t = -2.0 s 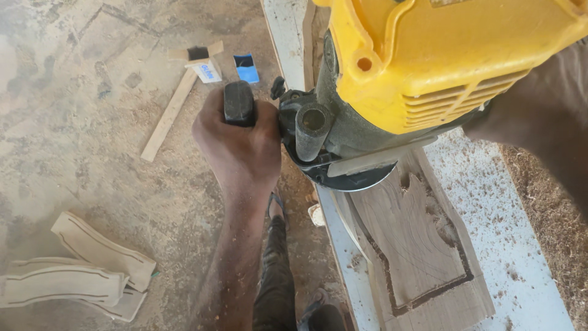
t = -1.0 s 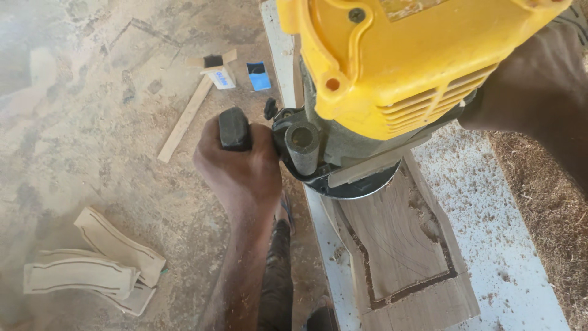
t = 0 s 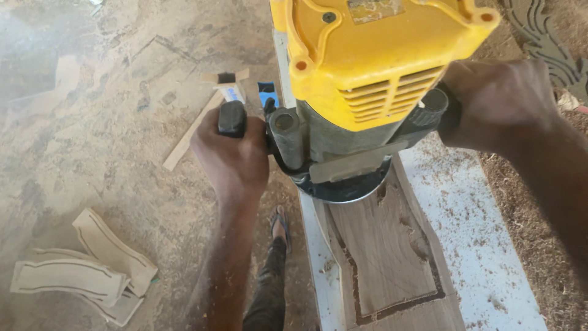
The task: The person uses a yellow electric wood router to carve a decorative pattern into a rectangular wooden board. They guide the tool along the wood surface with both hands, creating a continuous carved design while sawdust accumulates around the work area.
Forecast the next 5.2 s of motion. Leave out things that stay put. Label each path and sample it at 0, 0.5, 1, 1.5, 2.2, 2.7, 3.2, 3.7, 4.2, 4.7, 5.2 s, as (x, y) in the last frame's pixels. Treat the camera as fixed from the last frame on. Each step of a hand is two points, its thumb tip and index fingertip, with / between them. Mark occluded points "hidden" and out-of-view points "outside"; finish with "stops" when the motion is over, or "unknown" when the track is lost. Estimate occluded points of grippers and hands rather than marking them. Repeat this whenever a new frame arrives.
yellow and black electric wood router: (363, 97) (335, 83) (318, 66) (321, 59) (336, 44) (337, 40) (328, 42) (340, 42) (357, 39) (367, 32) (369, 33)
left hand: (249, 121)/(243, 134) (237, 104)/(234, 116) (232, 78)/(234, 71) (239, 72)/(239, 82) (257, 51)/(253, 59) (263, 49)/(258, 53) (259, 52)/(258, 63) (266, 48)/(262, 58) (281, 43)/(278, 49) (283, 26)/(277, 28) (282, 23)/(279, 24)
right hand: (457, 92)/(459, 93) (430, 95)/(441, 85) (417, 85)/(425, 74) (421, 94)/(427, 71) (421, 85)/(435, 66) (415, 80)/(431, 58) (413, 77)/(424, 55) (416, 76)/(426, 57) (428, 75)/(435, 65) (427, 80)/(442, 74) (424, 89)/(438, 76)

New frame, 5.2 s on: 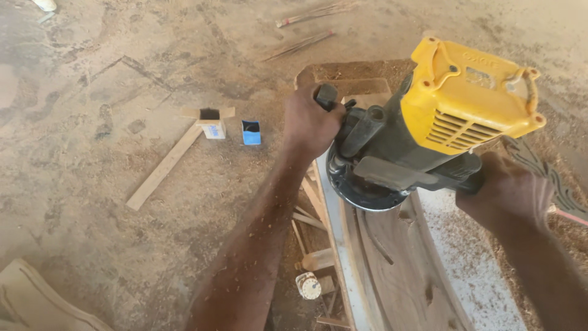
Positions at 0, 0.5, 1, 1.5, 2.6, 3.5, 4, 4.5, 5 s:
yellow and black electric wood router: (424, 129) (426, 129) (417, 127) (408, 129) (406, 129) (413, 128) (416, 126) (423, 121) (414, 116)
left hand: (338, 106)/(332, 105) (330, 115)/(325, 118) (314, 121)/(310, 125) (305, 125)/(300, 134) (315, 123)/(308, 132) (332, 110)/(326, 115) (335, 110)/(327, 113) (340, 107)/(329, 113) (330, 104)/(324, 111)
right hand: (463, 183)/(478, 174) (460, 178)/(475, 162) (456, 168)/(462, 152) (452, 162)/(456, 149) (456, 163)/(461, 155) (461, 173)/(474, 172) (462, 174)/(478, 175) (464, 178)/(479, 171) (459, 166)/(471, 161)

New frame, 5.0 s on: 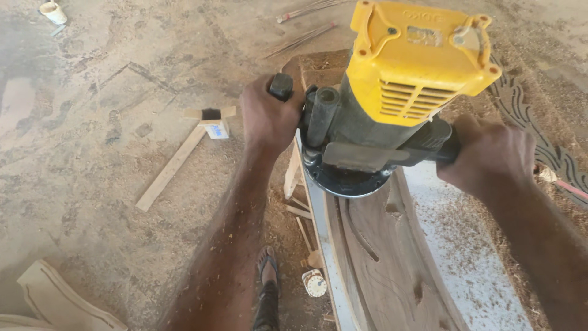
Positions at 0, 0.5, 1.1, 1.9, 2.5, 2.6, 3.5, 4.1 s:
yellow and black electric wood router: (390, 101) (386, 100) (380, 100) (382, 97) (380, 112) (380, 116) (379, 89) (377, 123)
left hand: (297, 93)/(291, 100) (294, 93)/(286, 102) (291, 91)/(282, 99) (293, 83)/(284, 89) (288, 104)/(280, 110) (285, 108)/(279, 113) (294, 76)/(286, 84) (284, 113)/(277, 118)
right hand: (448, 154)/(461, 148) (440, 148)/(459, 145) (439, 156)/(458, 149) (436, 152)/(456, 141) (438, 167)/(457, 156) (440, 171)/(456, 159) (436, 146)/(451, 132) (441, 175)/(457, 163)

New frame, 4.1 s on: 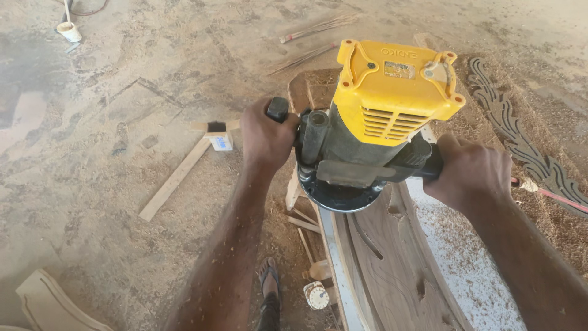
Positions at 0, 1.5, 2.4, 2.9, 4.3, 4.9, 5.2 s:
yellow and black electric wood router: (373, 126) (391, 174) (388, 138) (397, 173) (381, 135) (378, 154) (380, 165)
left hand: (290, 117)/(284, 122) (293, 163)/(288, 169) (301, 125)/(292, 130) (295, 152)/(291, 153) (301, 121)/(293, 128) (293, 141)/(287, 146) (293, 153)/(288, 158)
right hand: (432, 174)/(445, 163) (450, 210)/(459, 198) (443, 187)/(457, 176) (446, 210)/(463, 202) (439, 181)/(452, 170) (439, 193)/(453, 185) (443, 211)/(457, 197)

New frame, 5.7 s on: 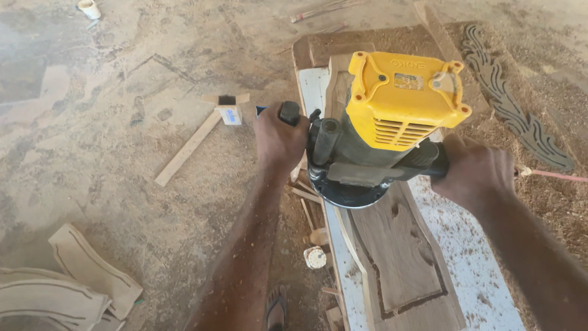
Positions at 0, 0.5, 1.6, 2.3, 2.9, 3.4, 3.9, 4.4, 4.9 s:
yellow and black electric wood router: (384, 129) (394, 139) (396, 138) (401, 147) (401, 150) (392, 139) (369, 132) (370, 140) (389, 153)
left hand: (299, 117)/(295, 115) (306, 129)/(302, 127) (303, 139)/(298, 144) (307, 162)/(307, 171) (309, 170)/(311, 176) (305, 158)/(307, 166) (298, 149)/(297, 159) (301, 157)/(300, 168) (311, 163)/(310, 175)
right hand: (437, 163)/(450, 161) (451, 162)/(461, 160) (445, 155)/(455, 152) (453, 152)/(467, 155) (444, 152)/(452, 121) (453, 144)/(457, 146) (429, 143)/(434, 132) (433, 159)/(436, 143) (457, 161)/(459, 163)

